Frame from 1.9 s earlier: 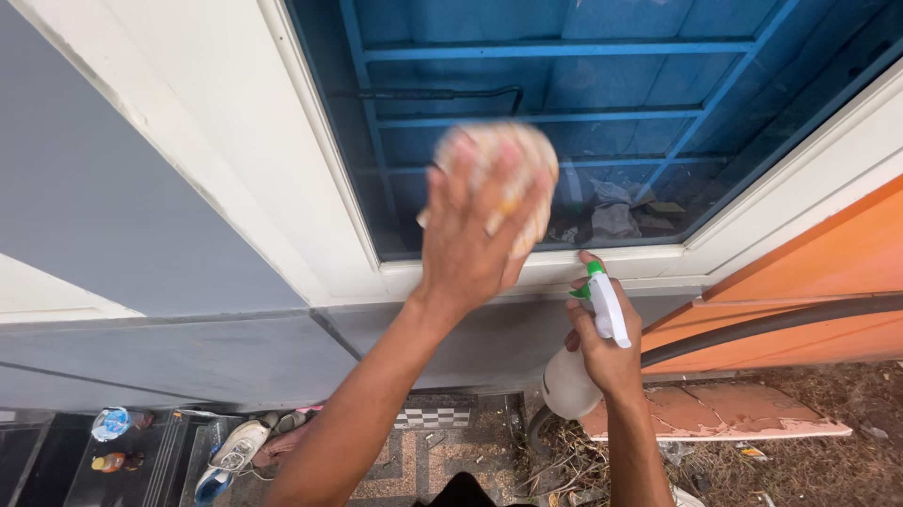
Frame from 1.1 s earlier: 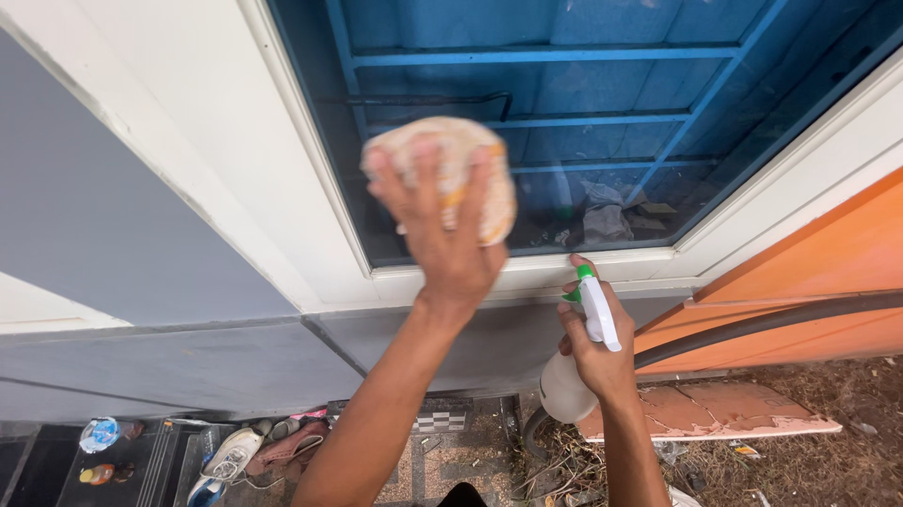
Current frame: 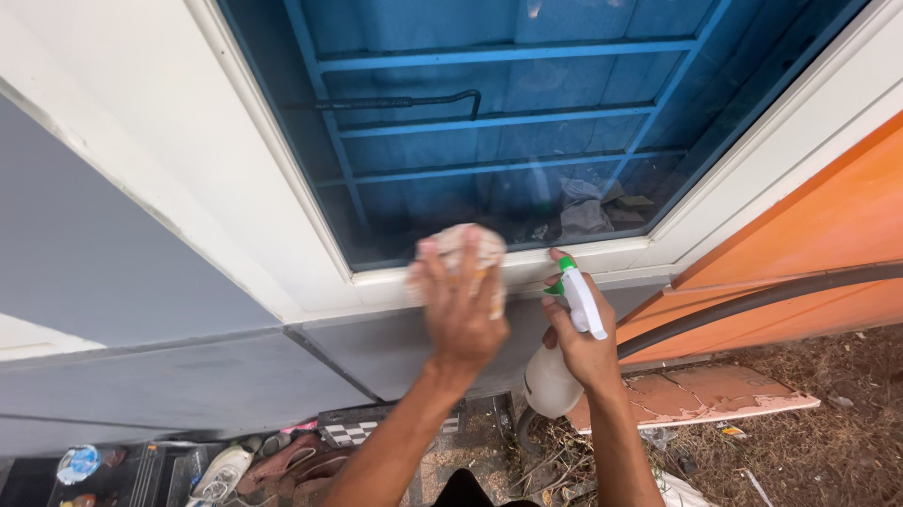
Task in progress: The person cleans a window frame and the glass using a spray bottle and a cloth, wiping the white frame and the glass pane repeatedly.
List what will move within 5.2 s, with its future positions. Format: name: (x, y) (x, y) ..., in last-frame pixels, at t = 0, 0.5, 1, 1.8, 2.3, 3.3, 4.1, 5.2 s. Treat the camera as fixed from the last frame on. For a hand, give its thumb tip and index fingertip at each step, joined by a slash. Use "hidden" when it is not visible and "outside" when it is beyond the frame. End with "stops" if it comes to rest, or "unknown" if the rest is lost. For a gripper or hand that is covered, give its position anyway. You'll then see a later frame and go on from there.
white spray bottle with green nozzle: (566, 342) (565, 343) (571, 350) (633, 387) (663, 404) (602, 384) (509, 373) (426, 403)
cream and orange checked cloth: (460, 265) (396, 289) (433, 308) (434, 310) (621, 276) (564, 275) (497, 315) (493, 369)
left hand: (495, 281)/(500, 255) (433, 304)/(420, 265) (455, 331)/(463, 300) (461, 332)/(464, 308) (636, 303)/(667, 267) (580, 316)/(603, 292) (507, 430)/(476, 341) (449, 423)/(455, 391)
right hand: (545, 300)/(551, 257) (547, 301)/(554, 257) (552, 313)/(564, 263) (626, 351)/(624, 326) (657, 365)/(674, 325) (594, 356)/(606, 312) (490, 351)/(501, 320) (504, 371)/(517, 358)

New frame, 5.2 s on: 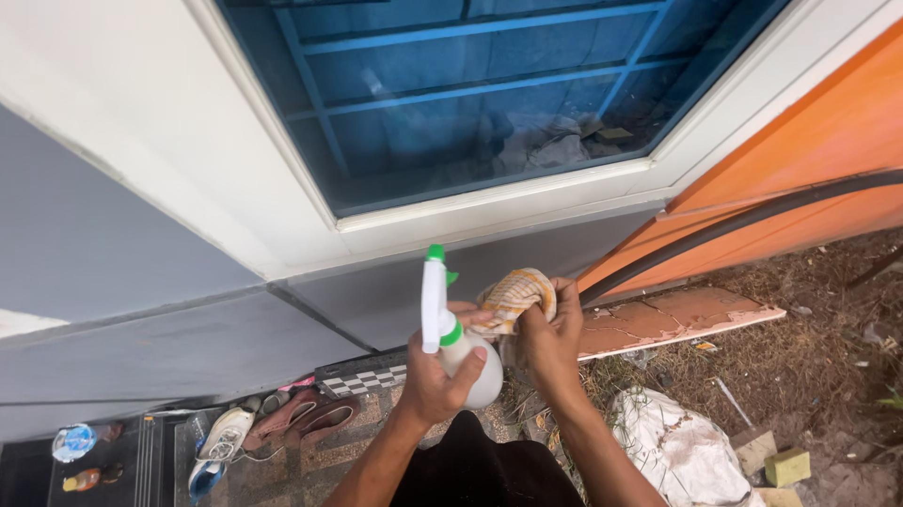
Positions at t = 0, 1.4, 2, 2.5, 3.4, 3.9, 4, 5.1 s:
white spray bottle with green nozzle: (454, 335) (405, 346) (461, 360) (445, 328) (478, 344) (537, 353) (530, 352) (520, 296)
cream and orange checked cloth: (515, 299) (506, 209) (629, 245) (604, 257) (653, 270) (648, 276) (651, 276) (803, 8)
left hand: (481, 352)/(482, 321) (436, 345)/(440, 348) (495, 353)/(483, 359) (465, 301)/(460, 260) (507, 323)/(508, 310) (568, 347)/(566, 323) (553, 346)/(552, 319) (535, 267)/(523, 245)
right hand: (527, 299)/(538, 285) (482, 219)/(513, 189) (634, 241)/(668, 224) (599, 253)/(625, 230) (653, 263)/(680, 252) (645, 270)/(666, 256) (648, 273)/(670, 259) (770, 62)/outside

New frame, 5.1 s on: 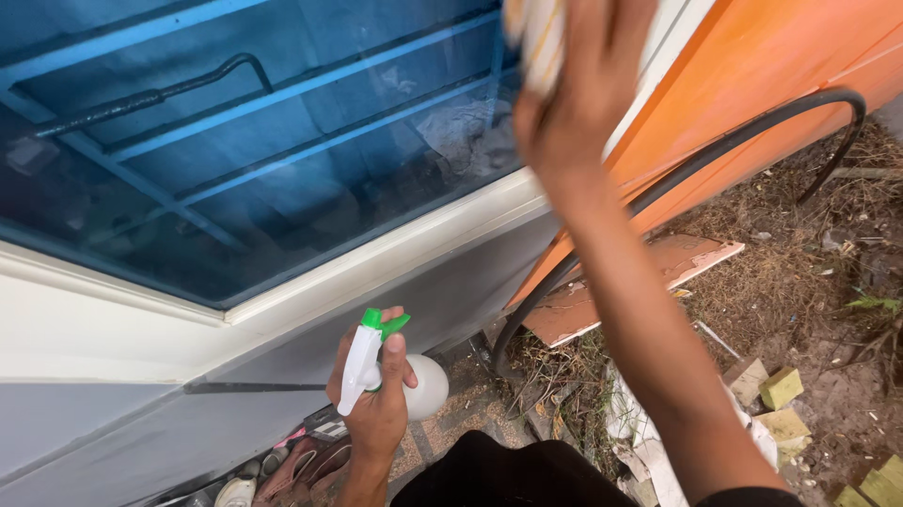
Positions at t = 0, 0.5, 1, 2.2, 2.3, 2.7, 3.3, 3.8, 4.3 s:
white spray bottle with green nozzle: (388, 370) (406, 364) (431, 358) (492, 364) (490, 366) (493, 356) (475, 356) (464, 377) (479, 386)
cream and orange checked cloth: (539, 37) (541, 147) outside (642, 150) (726, 43) (615, 181) (576, 199) (515, 232) (663, 209)
left hand: (393, 338)/(384, 313) (411, 330)/(402, 307) (436, 326)/(425, 303) (507, 340)/(497, 307) (506, 338)/(498, 307) (507, 327)/(506, 298) (482, 322)/(482, 300) (475, 337)/(479, 323) (503, 348)/(504, 344)
right hand: (539, 88)/(561, 25) (534, 157)/(563, 110) outside (613, 154)/(678, 124) (669, 78)/(749, 39) (602, 178)/(654, 153) (561, 209)/(586, 182) (513, 244)/(537, 216) (668, 207)/(692, 185)

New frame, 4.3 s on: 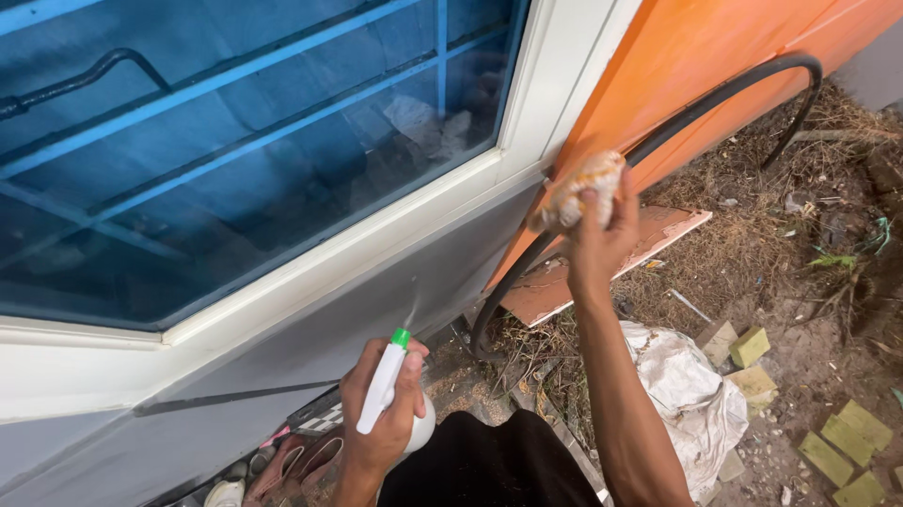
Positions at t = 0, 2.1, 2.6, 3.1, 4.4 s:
white spray bottle with green nozzle: (394, 394) (392, 324) (400, 326) (399, 326) (342, 359)
cream and orange checked cloth: (581, 193) hidden (513, 147) outside (494, 183)
left hand: (416, 353)/(421, 347) (412, 289)/(412, 262) (418, 292)/(420, 268) (419, 287)/(425, 266) (344, 325)/(346, 306)

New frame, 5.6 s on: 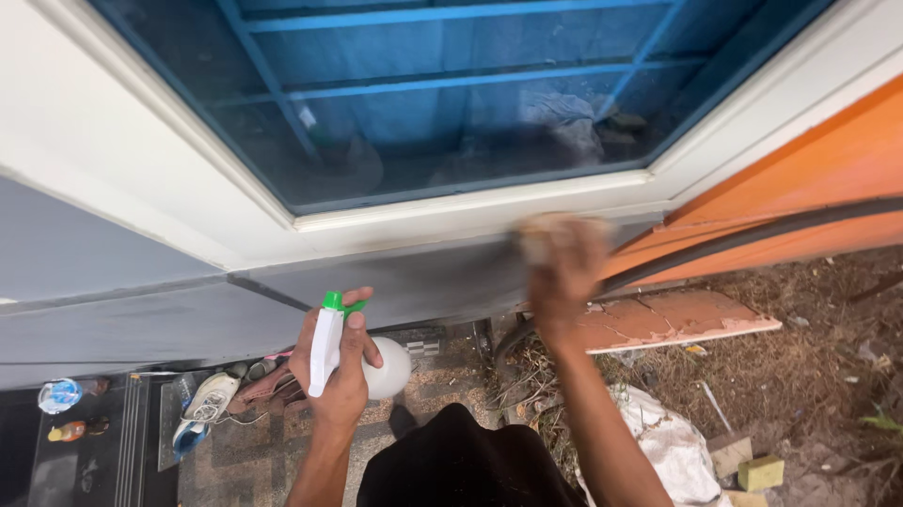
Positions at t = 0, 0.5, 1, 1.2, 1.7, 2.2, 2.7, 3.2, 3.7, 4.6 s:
white spray bottle with green nozzle: (351, 352) (293, 359) (326, 348) (352, 344) (359, 341) (376, 321) (339, 319) (322, 327) (319, 339) (247, 373)
cream and orange checked cloth: (557, 238) (364, 255) (647, 210) (624, 195) (626, 199) (485, 223) (400, 224) (570, 213) (580, 209) (342, 224)
left hand: (355, 315)/(354, 300) (297, 322)/(296, 304) (335, 316)/(338, 299) (362, 312)/(366, 294) (370, 308)/(372, 290) (401, 295)/(400, 272) (368, 295)/(355, 261) (342, 301)/(337, 275) (326, 306)/(329, 284) (243, 339)/(241, 318)
right hand: (532, 238)/(542, 230) (353, 271)/(337, 255) (634, 208)/(672, 193) (592, 196)/(646, 174) (588, 198)/(619, 168) (472, 224)/(484, 201) (389, 250)/(402, 218) (534, 219)/(590, 208) (552, 214)/(601, 198) (330, 249)/(320, 215)

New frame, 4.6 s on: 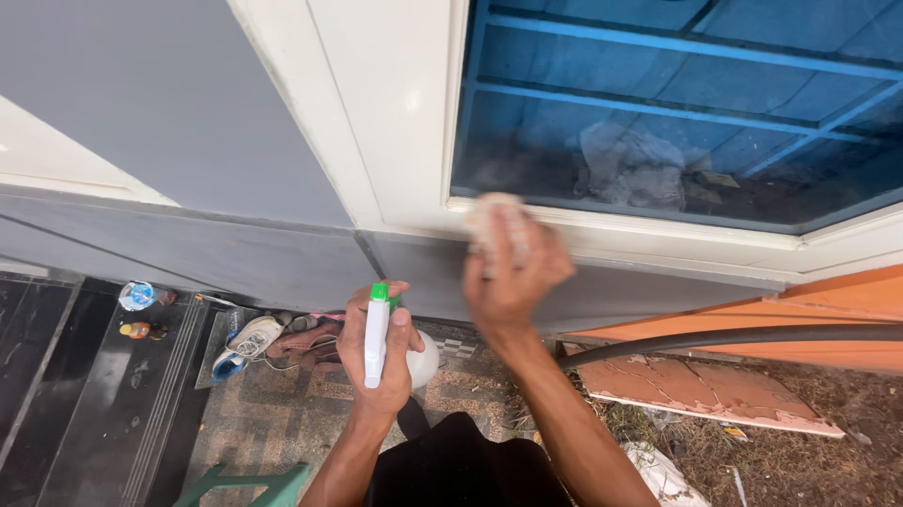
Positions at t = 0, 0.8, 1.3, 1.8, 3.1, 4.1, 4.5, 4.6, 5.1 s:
white spray bottle with green nozzle: (394, 344) (362, 345) (388, 333) (420, 333) (451, 365) (434, 304) (430, 310) stops
cream and orange checked cloth: (499, 230) (402, 157) (500, 199) (540, 187) (636, 237) (626, 97) (553, 160) (636, 38) (557, 122)
left hand: (400, 312)/(395, 292) (367, 314)/(364, 296) (398, 302)/(397, 284) (439, 305)/(439, 286) (461, 350)/(459, 321) (467, 271)/(459, 250) (459, 278)/(455, 258) stops
right hand: (476, 248)/(488, 217) (405, 181)/(376, 161) (474, 208)/(465, 193) (519, 192)/(510, 187) (612, 250)/(642, 227) (601, 133)/(613, 104) (539, 165)/(499, 160) (621, 86)/(606, 52) (531, 153)/(511, 129)

